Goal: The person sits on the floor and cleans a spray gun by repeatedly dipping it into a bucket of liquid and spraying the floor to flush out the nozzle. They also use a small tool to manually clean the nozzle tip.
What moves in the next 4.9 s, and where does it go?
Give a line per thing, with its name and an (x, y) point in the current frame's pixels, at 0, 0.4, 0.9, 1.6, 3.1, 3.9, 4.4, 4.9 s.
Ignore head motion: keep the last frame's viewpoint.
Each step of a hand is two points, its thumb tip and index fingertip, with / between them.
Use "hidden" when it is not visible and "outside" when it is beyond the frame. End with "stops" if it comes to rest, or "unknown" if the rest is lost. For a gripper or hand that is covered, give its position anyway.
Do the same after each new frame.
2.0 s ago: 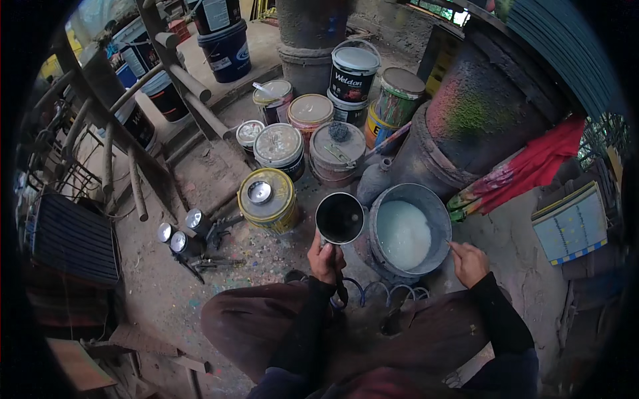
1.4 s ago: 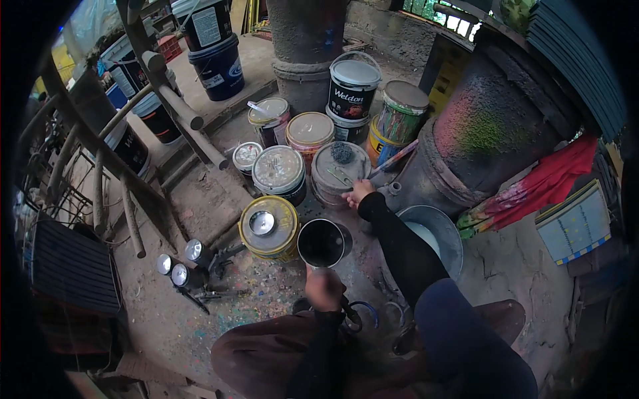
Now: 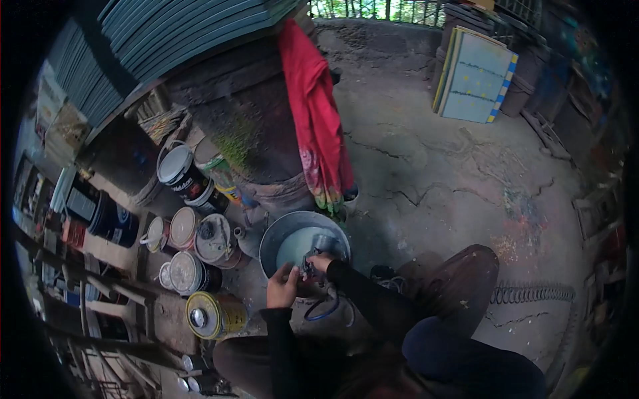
metal spray gun with cup: (316, 254) (315, 251) (314, 252) (313, 256) (310, 260) (409, 196) (456, 184) (420, 177)
coiled blue air hose: (519, 294) (518, 303) (511, 315) (509, 321) (508, 320) (513, 319) (527, 300) (526, 294)
left hand: (298, 267)/(288, 265) (300, 264)/(295, 270) (301, 261)/(300, 271) (301, 263)/(303, 275) (304, 267)/(307, 275) (300, 252)/(304, 250) (326, 260)/(322, 256) (330, 264)/(322, 262)
right hand: (306, 255)/(309, 254) (311, 275)/(315, 272) (318, 281)/(316, 263) (319, 283)/(315, 264) (318, 287)/(313, 267) (387, 223)/(397, 203) (437, 202)/(449, 187) (404, 199)/(413, 183)

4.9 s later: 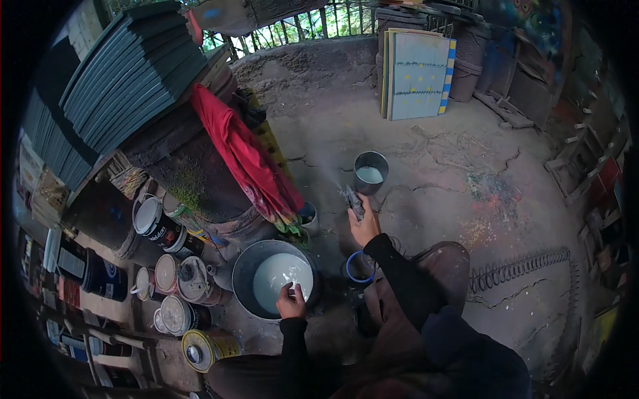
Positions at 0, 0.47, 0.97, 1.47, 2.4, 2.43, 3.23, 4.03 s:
metal spray gun with cup: (362, 187) (358, 172) (397, 163) (380, 174) (430, 242) (437, 244) (534, 279) (484, 246)
coiled blue air hose: (501, 271) (501, 270) (503, 268) (515, 263) (507, 267) stops
right hand: (351, 211)/(357, 194) (348, 194)/(354, 178) (382, 181)/(391, 167) (366, 196)/(373, 183) (416, 260)/(422, 246) (423, 261)/(431, 249) (521, 274)/(529, 279) (466, 255)/(475, 253)

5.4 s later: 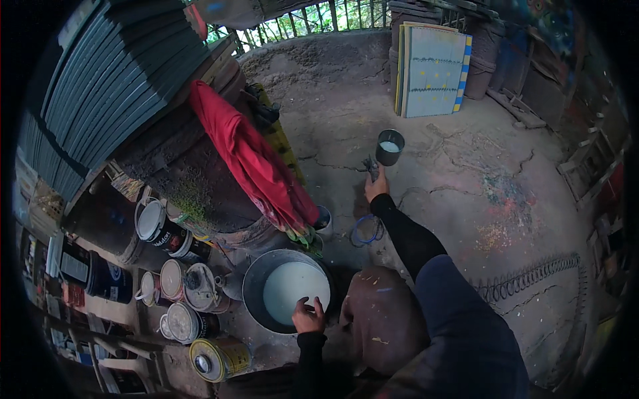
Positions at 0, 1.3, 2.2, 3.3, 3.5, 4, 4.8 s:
metal spray gun with cup: (382, 157) (416, 133) (341, 229) (274, 298) (267, 294) (265, 293) (267, 310)
coiled blue air hose: (511, 283) (519, 283) (400, 332) (510, 304) (522, 294) (515, 291) (532, 289)
left hand: (317, 299)/(308, 300) (319, 299)/(309, 298) (304, 289)/(312, 284) (272, 315)/(285, 301) (268, 306)/(282, 294) (281, 295)/(291, 286) (306, 290)/(292, 279)
right hand: (369, 171)/(378, 160) (400, 148)/(408, 137) (348, 264)/(344, 245) (286, 325)/(278, 310) (277, 322)/(274, 307) (275, 316)/(270, 298) (289, 310)/(289, 295)

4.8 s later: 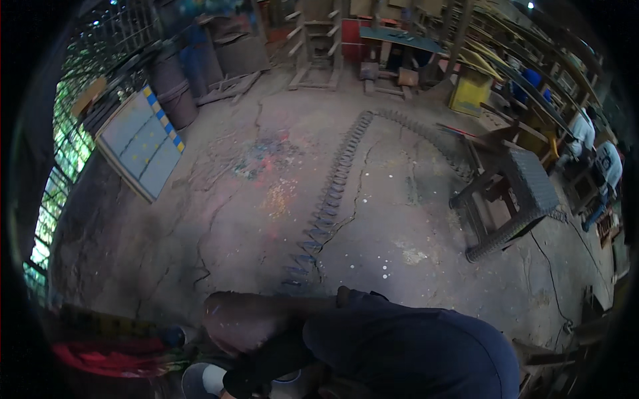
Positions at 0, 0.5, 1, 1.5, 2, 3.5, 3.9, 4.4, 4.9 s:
metal spray gun with cup: outside outside outside outside (209, 257) (358, 175) (302, 190) (278, 179) (349, 154)
coiled blue air hose: (335, 188) (325, 203) (328, 202) (326, 200) (343, 189) (323, 194) (332, 169) (334, 165) (313, 189)
left hand: (215, 385)/(208, 387) outside outside outside (269, 359)/(265, 357) (273, 367)/(270, 371) (245, 377)/(252, 378) (210, 330)/(220, 334) (211, 303)/(213, 307)
right hand: outside/(220, 397) outside outside outside (246, 292)/(247, 312) (355, 176)/(350, 186) (306, 203)/(301, 210) (268, 194)/(271, 196) (334, 156)/(338, 160)

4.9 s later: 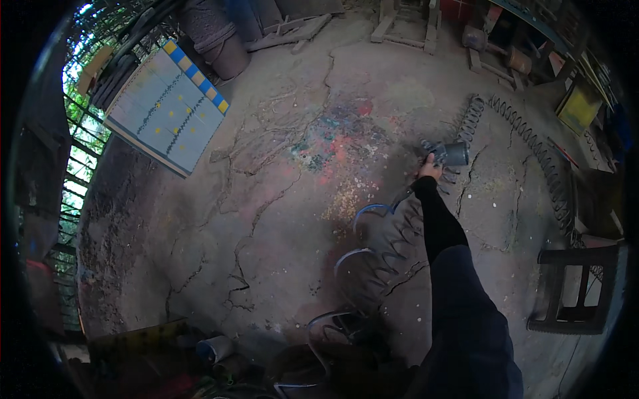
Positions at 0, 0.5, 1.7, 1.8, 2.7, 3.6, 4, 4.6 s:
metal spray gun with cup: (442, 155) (476, 141) (373, 210) (360, 233) (490, 305) (457, 281) (356, 273) (440, 306)
coiled blue air hose: (401, 234) (391, 215) (402, 240) (405, 261) (382, 310) (374, 323) (430, 258) (440, 264)
right hand: (423, 154)/(426, 159) (458, 135)/(467, 140) (361, 220)/(361, 221) (349, 247)/(350, 247) (496, 312)/(491, 319) (458, 287)/(442, 296) (357, 290)/(357, 291) (439, 324)/(434, 328)

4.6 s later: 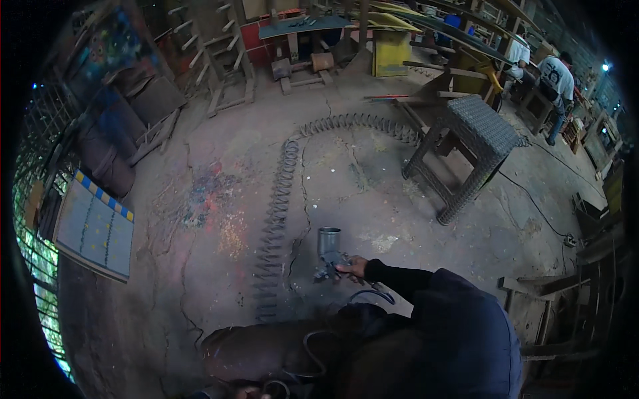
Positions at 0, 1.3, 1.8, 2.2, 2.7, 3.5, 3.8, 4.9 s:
metal spray gun with cup: (329, 254) (416, 243) (422, 243) (353, 253) (347, 199) (362, 143) (360, 120) (254, 152)
coiled blue air hose: (277, 214) (272, 235) (277, 225) (282, 210) (279, 194) (275, 177) (271, 163) (251, 212)
left hand: (261, 395)/(256, 393) (282, 398)/(280, 396) outside/(275, 398) outside/(273, 398) (243, 398)/(243, 398) (206, 359)/(210, 369) (184, 324)/(180, 330) (214, 388)/(214, 389)
right hand: (338, 266)/(343, 274) (420, 252)/(417, 267) (419, 251)/(413, 264) (363, 261)/(362, 269) (345, 214)/(346, 221) (354, 145)/(350, 151) (352, 121)/(351, 127) (247, 157)/(252, 161)

